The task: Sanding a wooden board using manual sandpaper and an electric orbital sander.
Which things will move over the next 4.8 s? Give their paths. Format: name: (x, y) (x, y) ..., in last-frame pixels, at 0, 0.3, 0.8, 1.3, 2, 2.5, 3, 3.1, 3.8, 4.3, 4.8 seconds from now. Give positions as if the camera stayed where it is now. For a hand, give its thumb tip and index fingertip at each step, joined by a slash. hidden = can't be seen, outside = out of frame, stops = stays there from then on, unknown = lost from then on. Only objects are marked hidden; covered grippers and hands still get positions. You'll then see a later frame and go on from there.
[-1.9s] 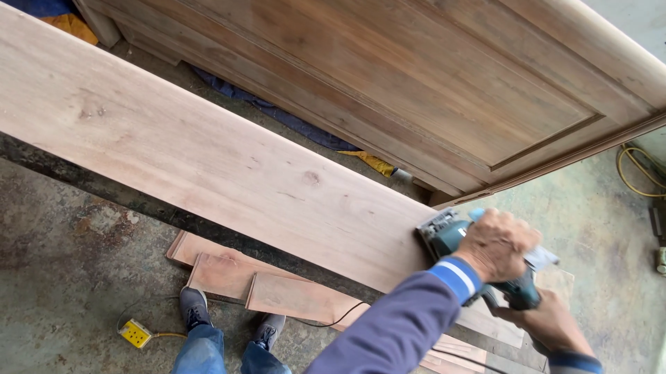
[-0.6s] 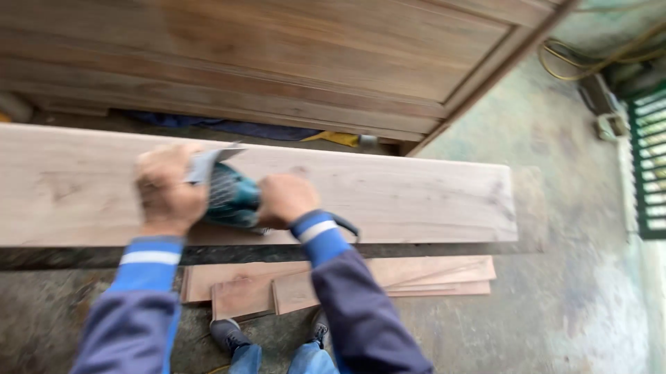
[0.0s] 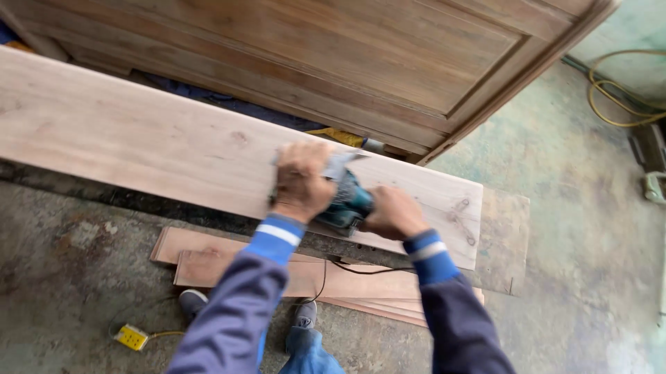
teal electric orbital sander: (335, 199) (436, 220) (467, 236) (354, 216) (490, 238) (492, 193) (376, 186) (344, 187) (110, 138) outside outside
grey sandpaper piece: (339, 163) (475, 201) (516, 226) (354, 192) (522, 227) (526, 167) (396, 153) (363, 153) (63, 91) outside outside
left hand: (331, 160)/(324, 155) (462, 196)/(454, 195) (512, 224)/(496, 215) (352, 189)/(346, 185) (506, 219)/(500, 220) (511, 166)/(511, 161) (385, 160)/(381, 155) (350, 161)/(347, 155) (56, 97)/(46, 91) outside outside
right hand: (360, 225)/(366, 210) (467, 258)/(478, 246) (514, 280)/(526, 271) (384, 248)/(383, 225) (516, 283)/(531, 274) (521, 229)/(540, 222) unknown

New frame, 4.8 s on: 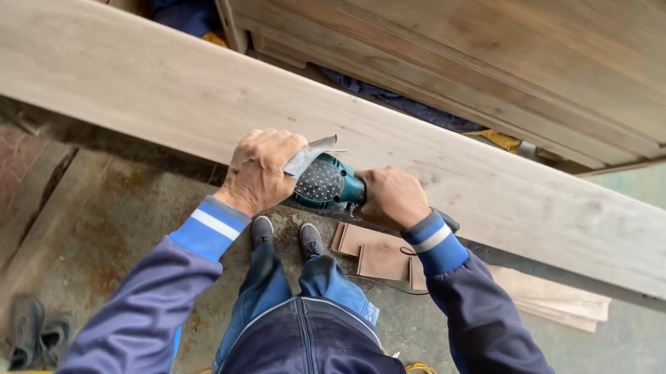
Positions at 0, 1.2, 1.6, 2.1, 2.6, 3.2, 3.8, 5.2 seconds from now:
teal electric orbital sander: (314, 182) (575, 209) (488, 143) (407, 142) (567, 196) (633, 215) (480, 139) (472, 185)
grey sandpaper piece: (309, 155) (628, 188) (511, 110) (404, 115) (609, 175) outside (505, 105) (491, 160)
left hand: (306, 150)/(303, 144) (606, 184)/(609, 182) (503, 110)/(498, 103) (402, 114)/(397, 112) (591, 171)/(589, 172) outside (491, 104)/(482, 105) (475, 163)/(481, 144)
right hand: (361, 205)/(358, 183) (588, 252)/(599, 244) (510, 182)/(509, 154) (449, 168)/(448, 157) (585, 238)/(592, 221) (647, 265)/(662, 260) (504, 178)/(514, 156) (500, 227)/(505, 202)

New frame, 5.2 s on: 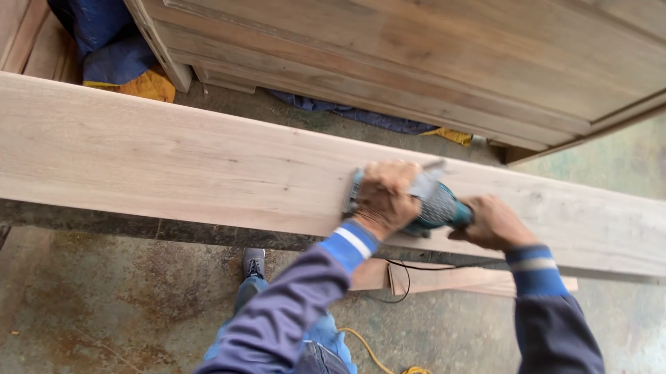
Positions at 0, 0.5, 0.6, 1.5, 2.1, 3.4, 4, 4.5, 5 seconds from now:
teal electric orbital sander: (418, 203) (497, 233) (482, 228) (476, 248) (582, 230) (395, 209) (98, 187) (114, 194) (344, 210)
grey sandpaper piece: (427, 180) (528, 218) (507, 212) (489, 234) (635, 217) (397, 191) (68, 149) (75, 157) (320, 188)
left hand: (414, 184)/(416, 166) (511, 220)/(510, 212) (492, 210)/(489, 205) (474, 236)/(472, 222) (614, 217)/(614, 214) (380, 200)/(379, 188) (58, 150)/(62, 155) (60, 158)/(67, 170) (312, 196)/(307, 188)
right hand: (452, 236)/(452, 211) (524, 270)/(532, 258) (509, 264)/(516, 250) (504, 273)/(507, 255) (607, 270)/(620, 262) (433, 239)/(443, 226) (151, 217)/(156, 190) (172, 221)/(172, 191) (399, 241)/(400, 217)

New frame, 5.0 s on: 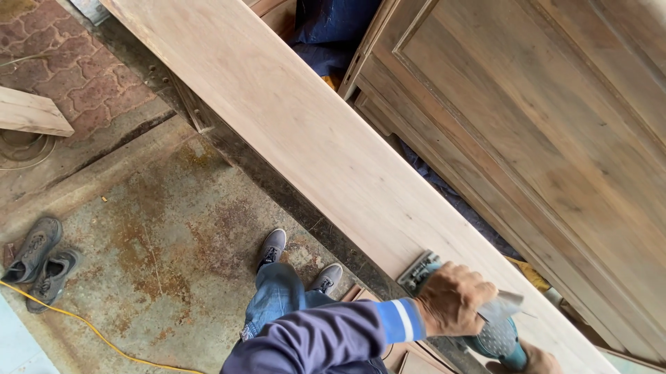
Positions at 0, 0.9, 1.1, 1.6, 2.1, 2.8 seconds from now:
teal electric orbital sander: (473, 314) (307, 127) (333, 145) (483, 249) (454, 194) (408, 144)
grey sandpaper piece: (503, 304) (308, 86) (337, 105) (513, 227) (477, 163) (421, 104)
left hand: (491, 305)/(487, 294) (300, 80)/(298, 89) (327, 100)/(325, 105) (494, 225)/(492, 219) (455, 166)/(460, 157) (412, 100)/(407, 100)
right hand: (490, 366)/(500, 344) (335, 165)/(345, 152) (361, 183)/(369, 167) (494, 300)/(508, 293) (468, 240)/(479, 220) (427, 190)/(434, 166)

